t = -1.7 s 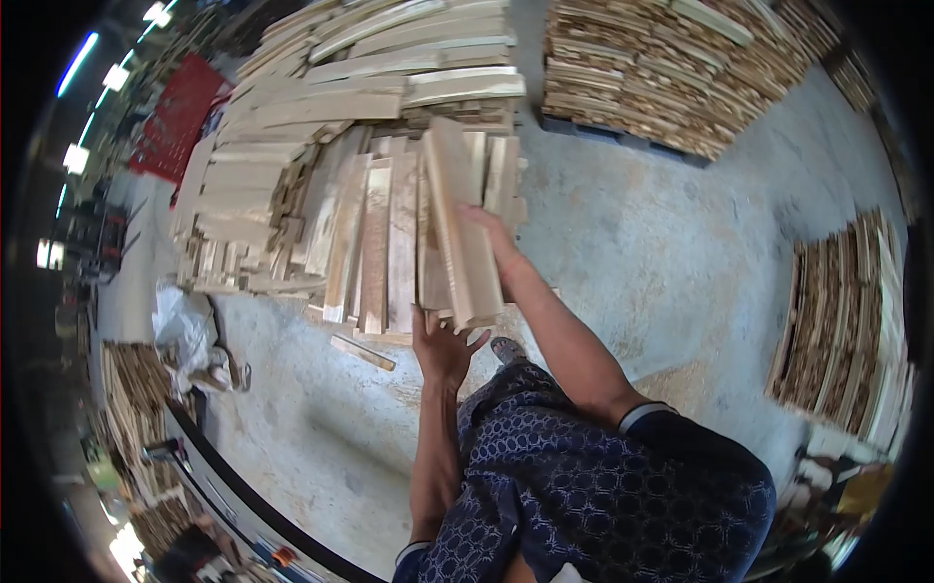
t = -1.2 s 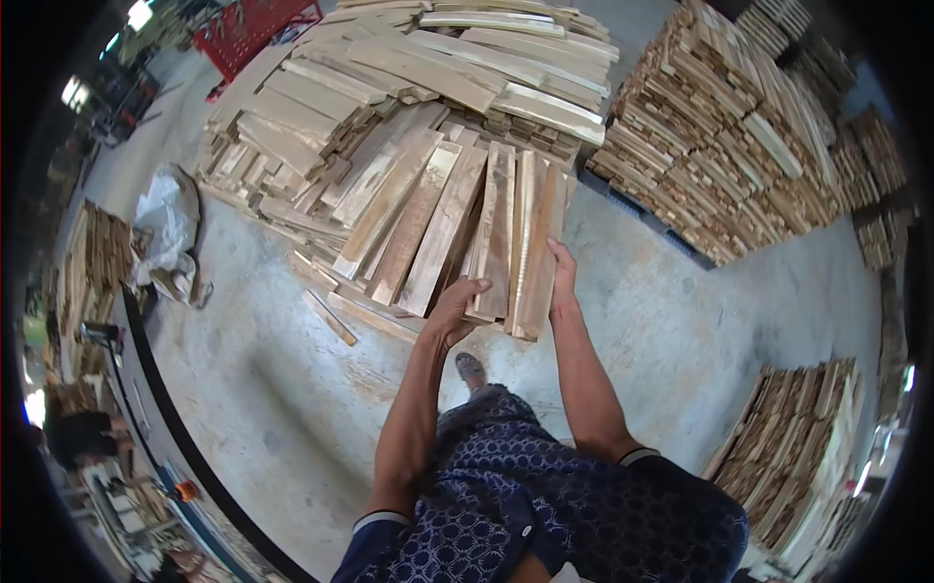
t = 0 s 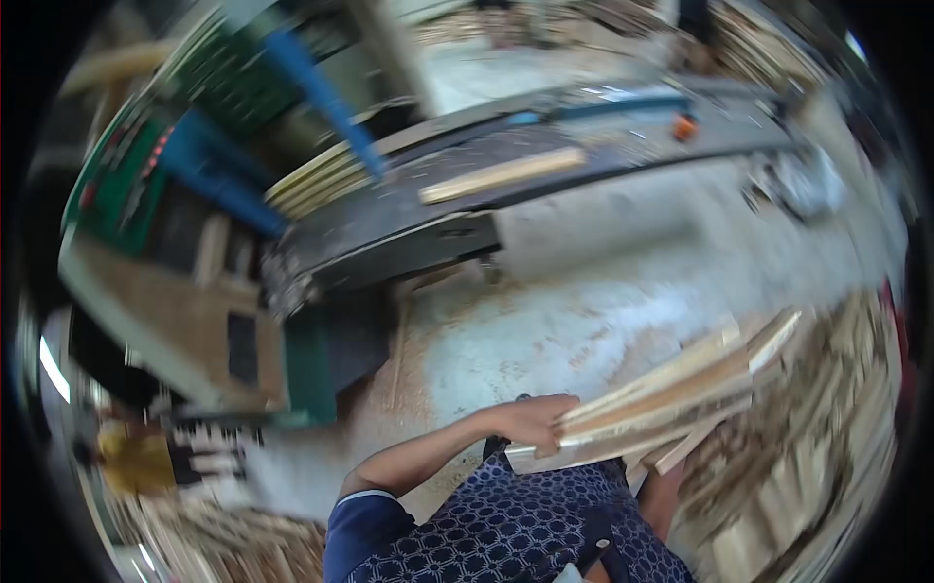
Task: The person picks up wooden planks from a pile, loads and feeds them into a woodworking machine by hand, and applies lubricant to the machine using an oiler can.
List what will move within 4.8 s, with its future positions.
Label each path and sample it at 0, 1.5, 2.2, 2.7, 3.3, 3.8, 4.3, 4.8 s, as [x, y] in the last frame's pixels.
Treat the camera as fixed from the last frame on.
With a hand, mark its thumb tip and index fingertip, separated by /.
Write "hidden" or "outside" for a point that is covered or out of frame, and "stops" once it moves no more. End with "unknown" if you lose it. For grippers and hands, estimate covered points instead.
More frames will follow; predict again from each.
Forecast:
bundle of wooden planks: [649, 401] [264, 101] [300, 151] stops
bundle of wooden planks: [700, 427] [539, 194] [508, 210] [492, 185] [367, 160] [391, 166] [413, 185] [431, 199]
left hand: [547, 448]/[579, 415] [237, 120]/[254, 122] [291, 161]/[295, 164] [301, 163]/[296, 128] [351, 207]/[376, 180] [354, 195]/[395, 193] [381, 207]/[426, 193] [397, 226]/[445, 194]
right hand: [707, 412]/[698, 364] [542, 199]/[545, 188] [510, 214]/[513, 202] [479, 201]/[487, 193] [338, 184]/[373, 145] [364, 148]/[398, 140] [403, 159]/[442, 165] [429, 170]/[466, 182]

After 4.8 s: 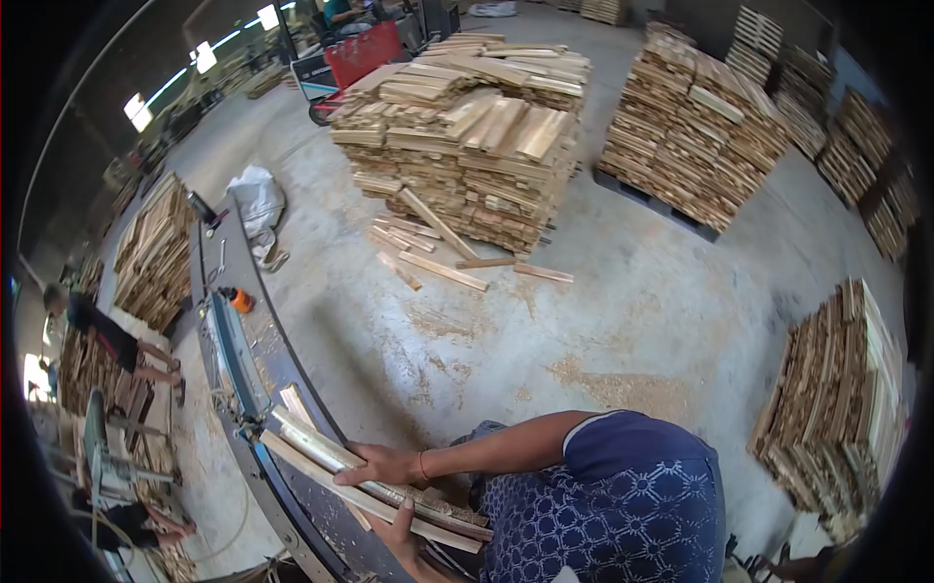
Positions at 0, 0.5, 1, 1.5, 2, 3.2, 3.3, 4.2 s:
bundle of wooden planks: [368, 484] [368, 478] [342, 463] [339, 503] outside outside outside hidden
left hand: [408, 505]/[358, 480] [378, 483]/[344, 479] [365, 487]/[302, 485] [368, 528]/[343, 513] outside/[293, 581] outside outside unknown
right hand: [337, 481]/[340, 462] [342, 468]/[325, 460] [332, 412]/[300, 445] [312, 480]/[309, 493] [346, 570]/[302, 564] outside outside outside

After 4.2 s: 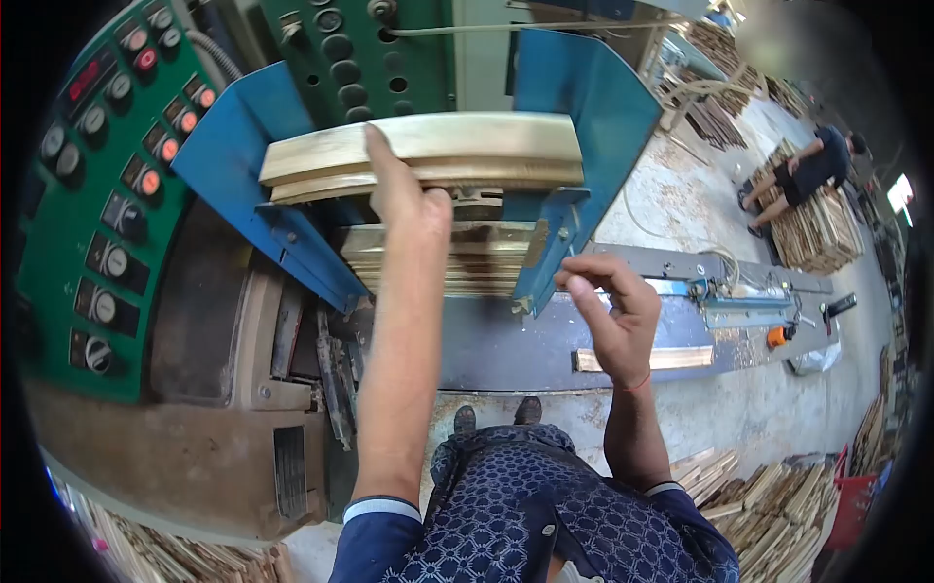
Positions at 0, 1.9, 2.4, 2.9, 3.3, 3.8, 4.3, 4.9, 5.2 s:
bundle of wooden planks: [423, 154] hidden hidden [430, 222] stops

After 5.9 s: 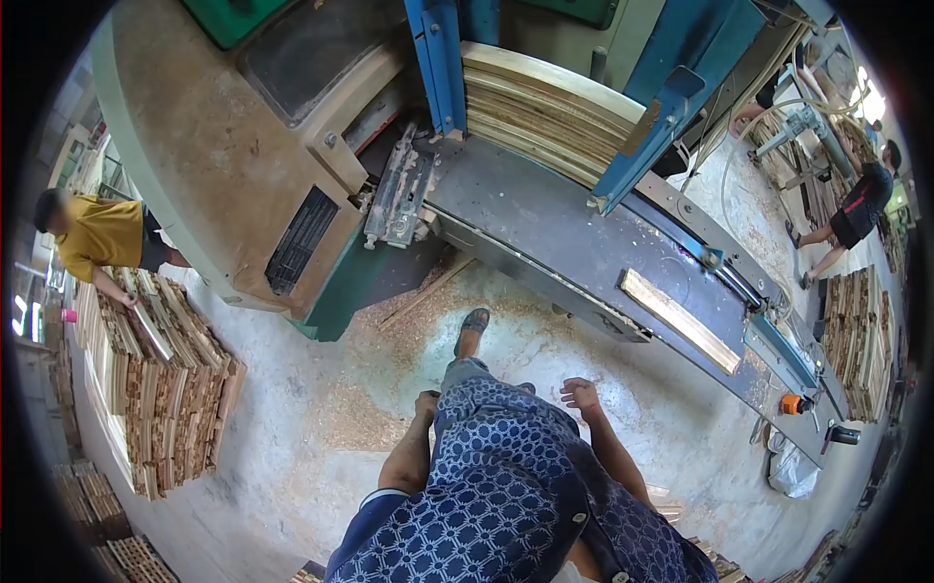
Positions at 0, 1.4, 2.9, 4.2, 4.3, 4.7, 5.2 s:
single pale wooden plank: [682, 321] [682, 321] [682, 321] [682, 321] [682, 321] [678, 323] [542, 207]
left hand: [449, 395]/[441, 398] [445, 397]/[439, 399] [443, 399]/[437, 400] [436, 386]/[436, 387] [434, 383]/[435, 383] [434, 364]/[434, 364] [523, 224]/[519, 200]
right hand: [569, 386]/[562, 384] [563, 396]/[555, 398] [557, 402]/[551, 399] unknown

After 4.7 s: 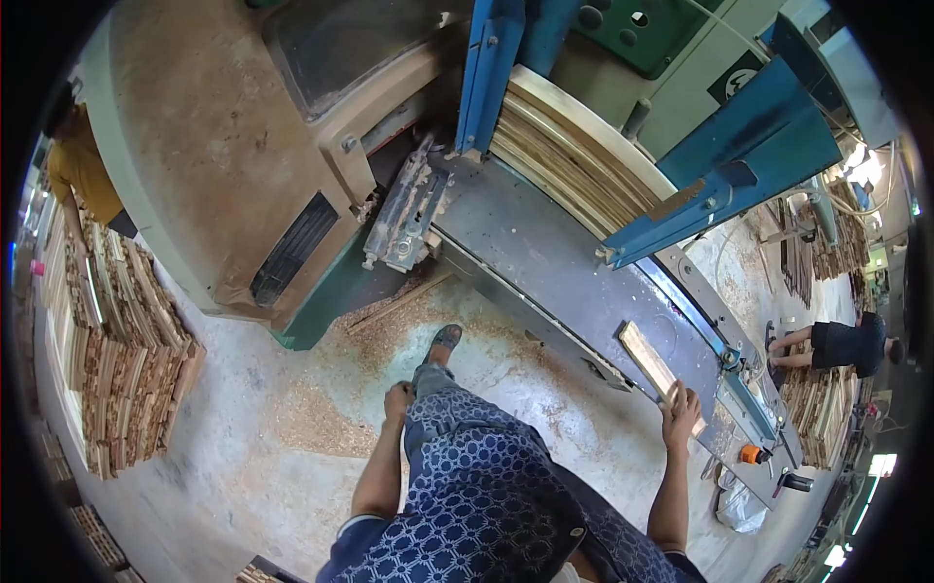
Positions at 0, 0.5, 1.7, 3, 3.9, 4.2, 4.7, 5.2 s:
single pale wooden plank: [661, 377] [555, 252] [535, 230] [556, 290] [534, 368] [510, 407] [385, 427] [350, 404]
left hand: [412, 388]/[412, 386] [537, 270]/[538, 244] [545, 236]/[534, 215] [557, 307]/[552, 299] [547, 367]/[542, 362] [517, 398]/[510, 391] [377, 419]/[375, 415] [343, 395]/[343, 392]
right hand: [657, 404]/[680, 380] [559, 282]/[578, 257] [558, 299]/[564, 274] [589, 366]/[599, 349] [713, 344]/[714, 335] unknown

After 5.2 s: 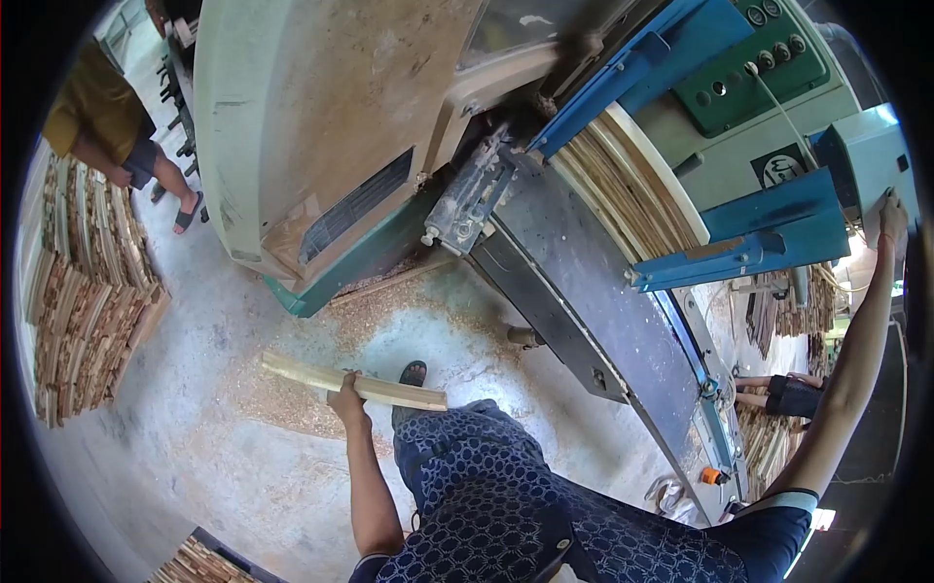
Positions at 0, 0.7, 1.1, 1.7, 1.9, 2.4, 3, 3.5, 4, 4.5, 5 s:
single pale wooden plank: [355, 385] [388, 388] [438, 378] [569, 372] [613, 374] [635, 373] [652, 389] [668, 405] stops
left hand: [352, 375]/[350, 371] [378, 375]/[380, 374] [445, 372]/[446, 370] [471, 377]/[472, 378] [437, 386]/[435, 384] [384, 422]/[384, 419] [417, 421]/[415, 418] [474, 414]/[470, 411] [490, 426]/[484, 423] outside/[452, 579] outside
right hand: [893, 184]/[891, 192] [743, 295]/[734, 290] [483, 440]/[498, 392] [572, 448]/[592, 425] [600, 445]/[619, 427] [642, 425]/[662, 405] [658, 418]/[673, 407] [531, 497]/[531, 493] [410, 547]/[402, 541] outside outside

